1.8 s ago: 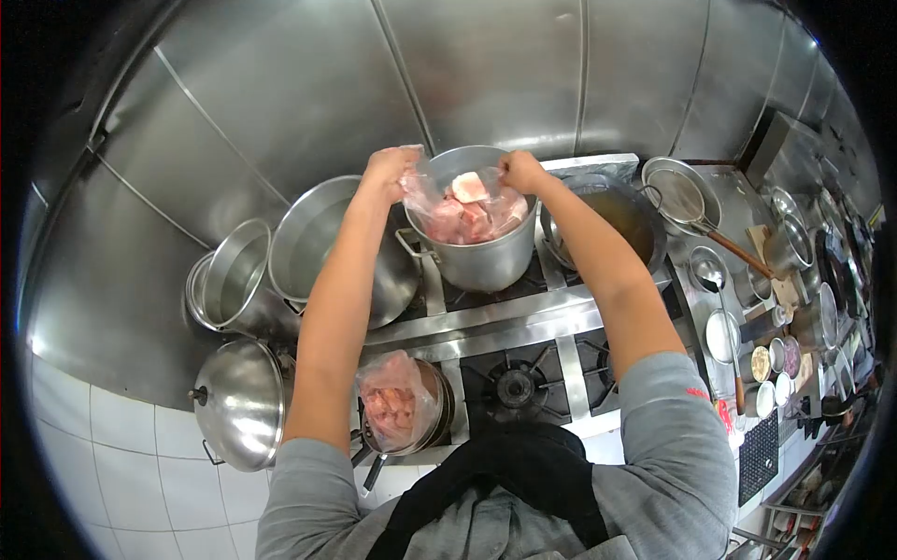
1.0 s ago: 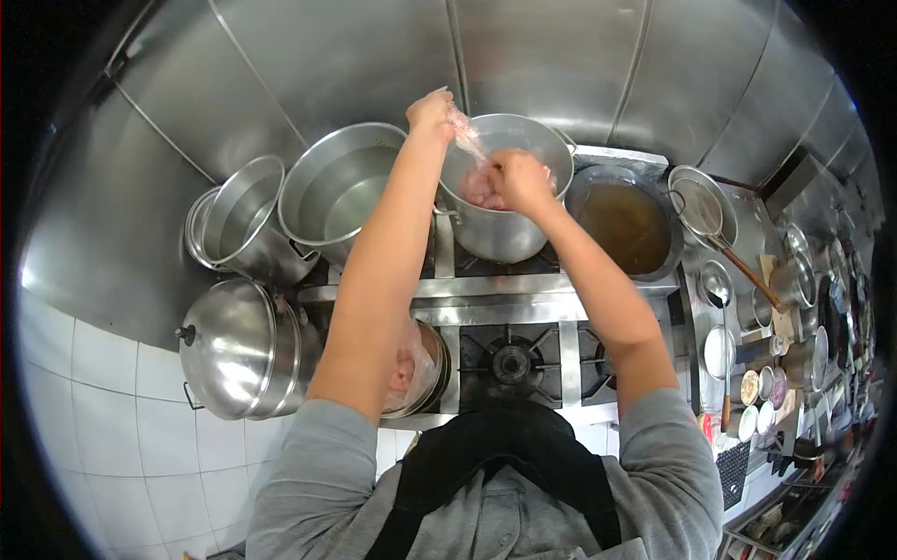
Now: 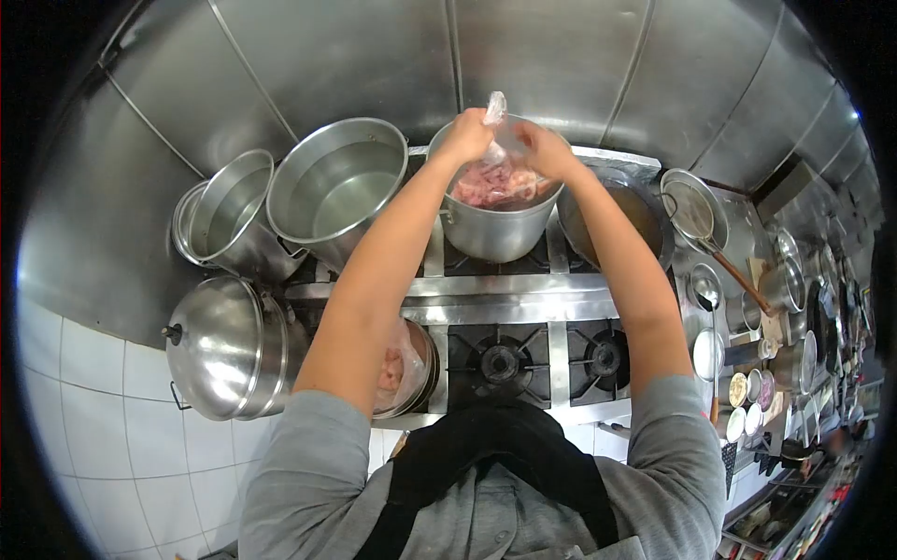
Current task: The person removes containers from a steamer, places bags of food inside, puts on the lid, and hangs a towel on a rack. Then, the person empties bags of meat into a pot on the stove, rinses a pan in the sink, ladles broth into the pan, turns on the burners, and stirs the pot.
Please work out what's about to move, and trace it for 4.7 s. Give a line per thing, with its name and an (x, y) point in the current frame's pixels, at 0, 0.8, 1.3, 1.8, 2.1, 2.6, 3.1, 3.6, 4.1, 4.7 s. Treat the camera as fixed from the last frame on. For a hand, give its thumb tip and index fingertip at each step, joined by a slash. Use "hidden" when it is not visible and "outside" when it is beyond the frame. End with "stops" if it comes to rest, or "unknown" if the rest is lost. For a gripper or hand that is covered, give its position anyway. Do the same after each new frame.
clear plastic bag of meat: (498, 171) (481, 146) (480, 153) (452, 140) (266, 241) (241, 543) hidden hidden hidden hidden
clear plastic bag of meat: (394, 368) (394, 368) (394, 368) (394, 368) (394, 368) (394, 368) (371, 357) (385, 345) (385, 356) (377, 356)
translucent outer plastic bag: (404, 361) (404, 361) (404, 361) (404, 361) (404, 361) (366, 372) (391, 348) (397, 345) (397, 352) (386, 354)
left hand: (500, 122)/(492, 125) (468, 109)/(459, 115) (458, 130)/(447, 117) (456, 115)/(447, 98) (256, 240)/(246, 233) (239, 535)/(236, 539) (328, 391)/(324, 380) (343, 336)/(347, 339) (341, 330)/(344, 327) (333, 326)/(338, 329)
right hand: (515, 152)/(516, 137) (510, 112)/(514, 109) (502, 127)/(502, 120) (442, 94)/(442, 89) (313, 234)/(292, 205) (342, 440)/(327, 430) (385, 386)/(382, 375) (359, 366)/(370, 350) (374, 359)/(378, 333) (369, 349)/(375, 337)

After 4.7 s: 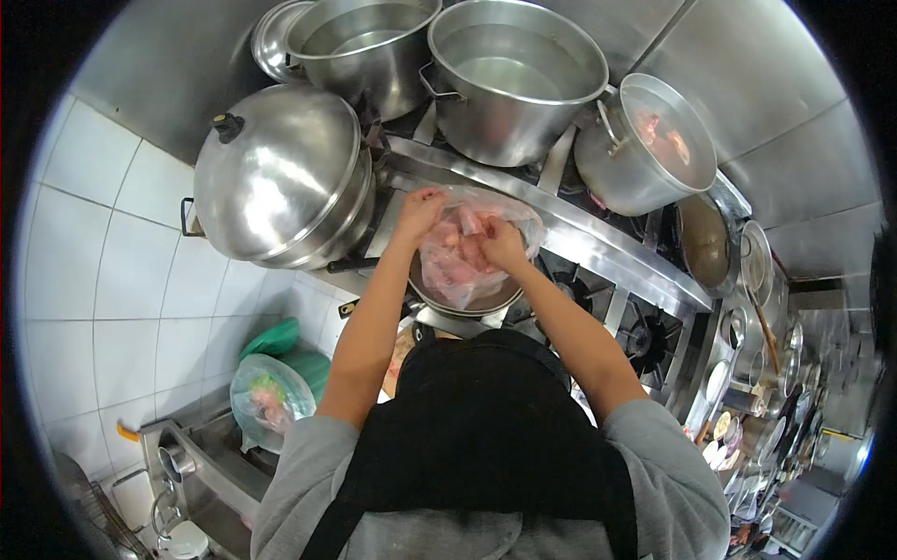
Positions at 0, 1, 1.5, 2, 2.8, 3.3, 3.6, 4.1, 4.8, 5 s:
clear plastic bag of meat: (460, 246) (483, 240) (494, 185) (641, 127) (651, 133) (651, 138) (643, 127) (644, 134) (648, 126) (641, 120)
translucent outer plastic bag: (474, 248) (474, 282) (466, 264) (516, 249) stops
left hand: (447, 194)/(446, 200) (451, 293)/(438, 257) (450, 266)/(447, 248) (639, 152)/(639, 126) (696, 82)/(688, 79) (702, 80)/(696, 76) (697, 88)/(694, 86) (673, 118)/(668, 107) (709, 101)/(697, 94) (691, 81)/(678, 75)
right hand: (474, 235)/(482, 225) (503, 211)/(509, 209) (561, 163)/(567, 163) (710, 110)/(705, 103) (702, 126)/(694, 125) (696, 97)/(704, 101) (690, 89)/(695, 88) (708, 131)/(707, 125) (684, 157)/(694, 149) (694, 142)/(695, 142)

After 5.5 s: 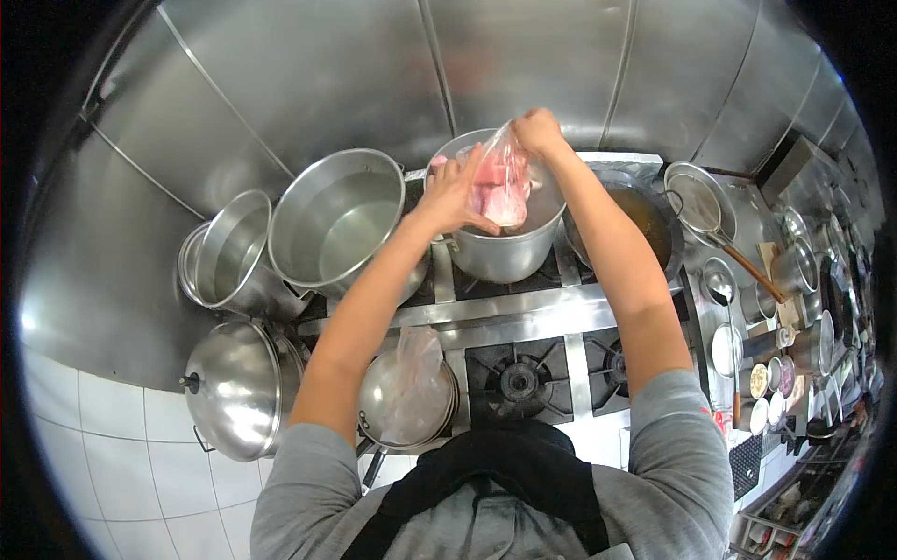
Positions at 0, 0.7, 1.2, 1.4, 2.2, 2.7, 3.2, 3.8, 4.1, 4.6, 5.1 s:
clear plastic bag of meat: (496, 182) (494, 163) (489, 177) (487, 178) (477, 144) (502, 177) (514, 193) (511, 128) (429, 283) (389, 415) (287, 552)
translucent outer plastic bag: (415, 381) (415, 381) (415, 381) (415, 381) (415, 381) (415, 381) (415, 381) (415, 381) (406, 380) (389, 403) (284, 548)
left hand: (493, 230)/(473, 151) (461, 193)/(462, 185) (448, 140)/(448, 134) (446, 125)/(445, 118) (430, 164)/(432, 145) (474, 187)/(480, 156) (497, 167)/(503, 157) (422, 236)/(420, 216) (401, 410)/(368, 364) (377, 424)/(372, 410) outside
right hand: (514, 122)/(521, 122) (511, 113)/(519, 122) (515, 150)/(525, 145) (512, 146)/(519, 143) (487, 78)/(492, 87) (516, 133)/(513, 140) (519, 195)/(519, 176) (516, 128)/(506, 128) (432, 298)/(413, 276) (387, 438)/(368, 415) (357, 557)/(332, 557)

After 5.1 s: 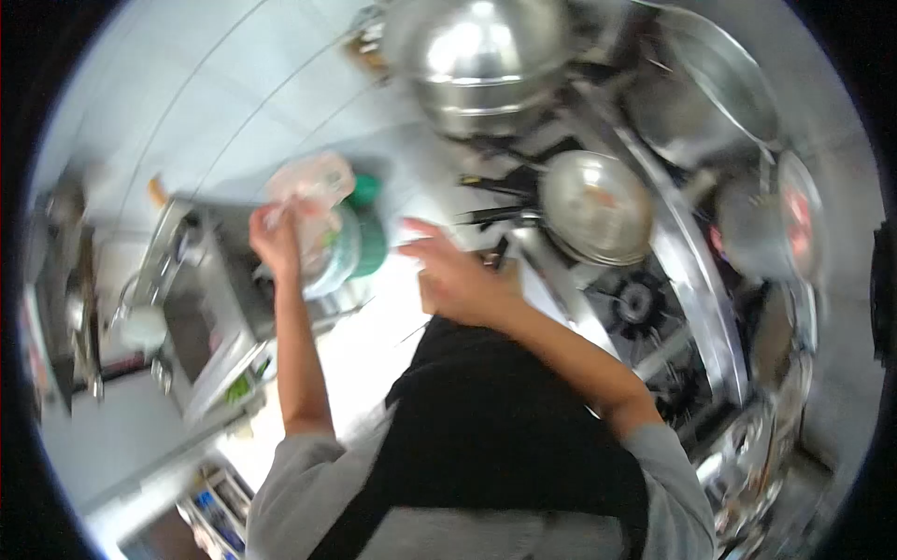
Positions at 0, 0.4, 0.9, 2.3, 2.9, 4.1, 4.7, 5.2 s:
clear plastic bag of meat: (308, 196) (304, 243) hidden hidden hidden hidden hidden hidden
translucent outer plastic bag: (311, 189) (304, 243) hidden hidden hidden hidden hidden hidden
silver frying pan with black handle: (594, 204) (594, 204) (598, 202) (176, 332) (182, 330) (179, 334) (177, 324) (168, 334)
left hand: (293, 211)/(282, 208) (291, 199)/(277, 191) (509, 166)/(512, 158) (201, 379)/(204, 389) (201, 383)/(200, 380) (199, 382)/(199, 383) (196, 375)/(200, 376) (181, 383)/(179, 383)
right hand: (429, 279)/(403, 250) (554, 307)/(552, 289) (490, 375)/(497, 365) (163, 299)/(158, 287) (153, 288)/(156, 278) (170, 297)/(175, 291) (162, 317)/(166, 316) (194, 324)/(197, 321)

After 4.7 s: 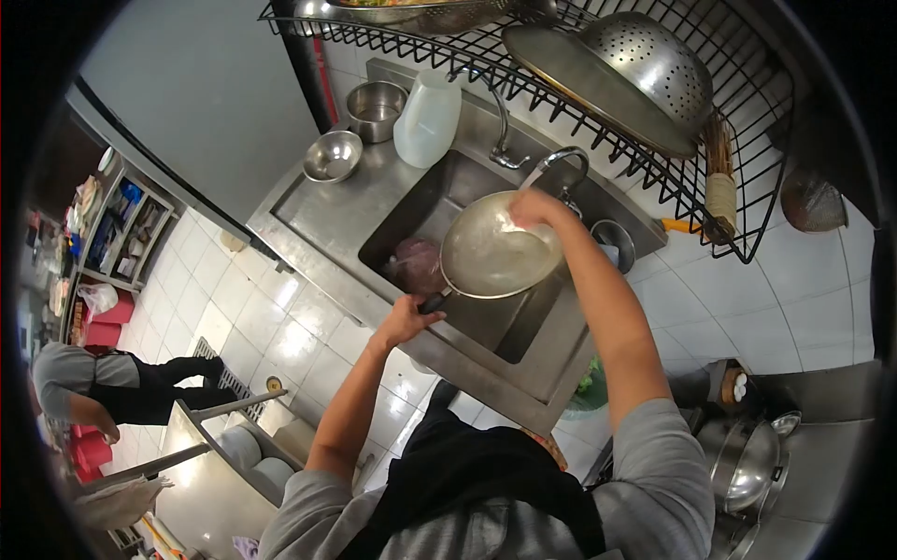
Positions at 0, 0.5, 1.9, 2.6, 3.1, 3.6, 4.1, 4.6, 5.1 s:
silver frying pan with black handle: (502, 245) (498, 241) (644, 425) (669, 551) (657, 545) stops
left hand: (442, 317)/(431, 314) (408, 278)/(404, 271) (562, 404)/(564, 389) (672, 529)/(674, 521) (654, 528)/(665, 516) (667, 543)/(679, 537) (646, 548)/(651, 543) (650, 548)/(653, 546) (641, 551)/(643, 549)
right hand: (505, 206)/(511, 217) (494, 266)/(495, 264) (549, 532)/(550, 530) outside outside outside outside outside outside

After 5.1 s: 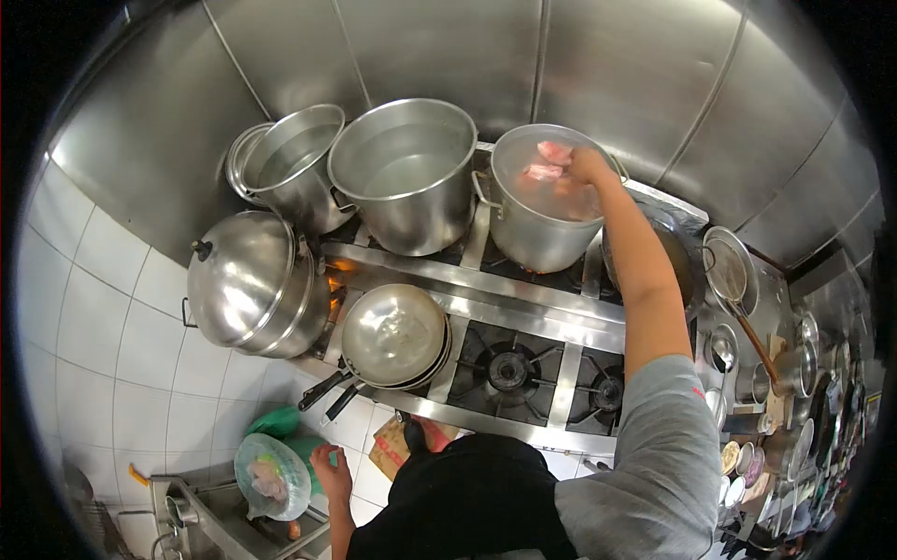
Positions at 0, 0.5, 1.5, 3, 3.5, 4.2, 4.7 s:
silver frying pan with black handle: (394, 335) (394, 335) (394, 335) (394, 352) (449, 331) (499, 300) (495, 297)
long metal ladle with wooden handle: (723, 378) (723, 378) (723, 378) (710, 394) (727, 375) (633, 229) (620, 240)
left hand: (341, 451)/(336, 450) (340, 448)/(336, 445) (414, 470)/(410, 464) (383, 421)/(376, 424) (445, 441)/(434, 447) (469, 409)/(452, 416) (462, 400)/(447, 404)
right hand: (572, 164)/(572, 159) (558, 166)/(561, 164) (506, 521)/(506, 522) (695, 461)/(713, 450) (704, 461)/(710, 451) (654, 295)/(650, 260) (629, 293)/(626, 263)

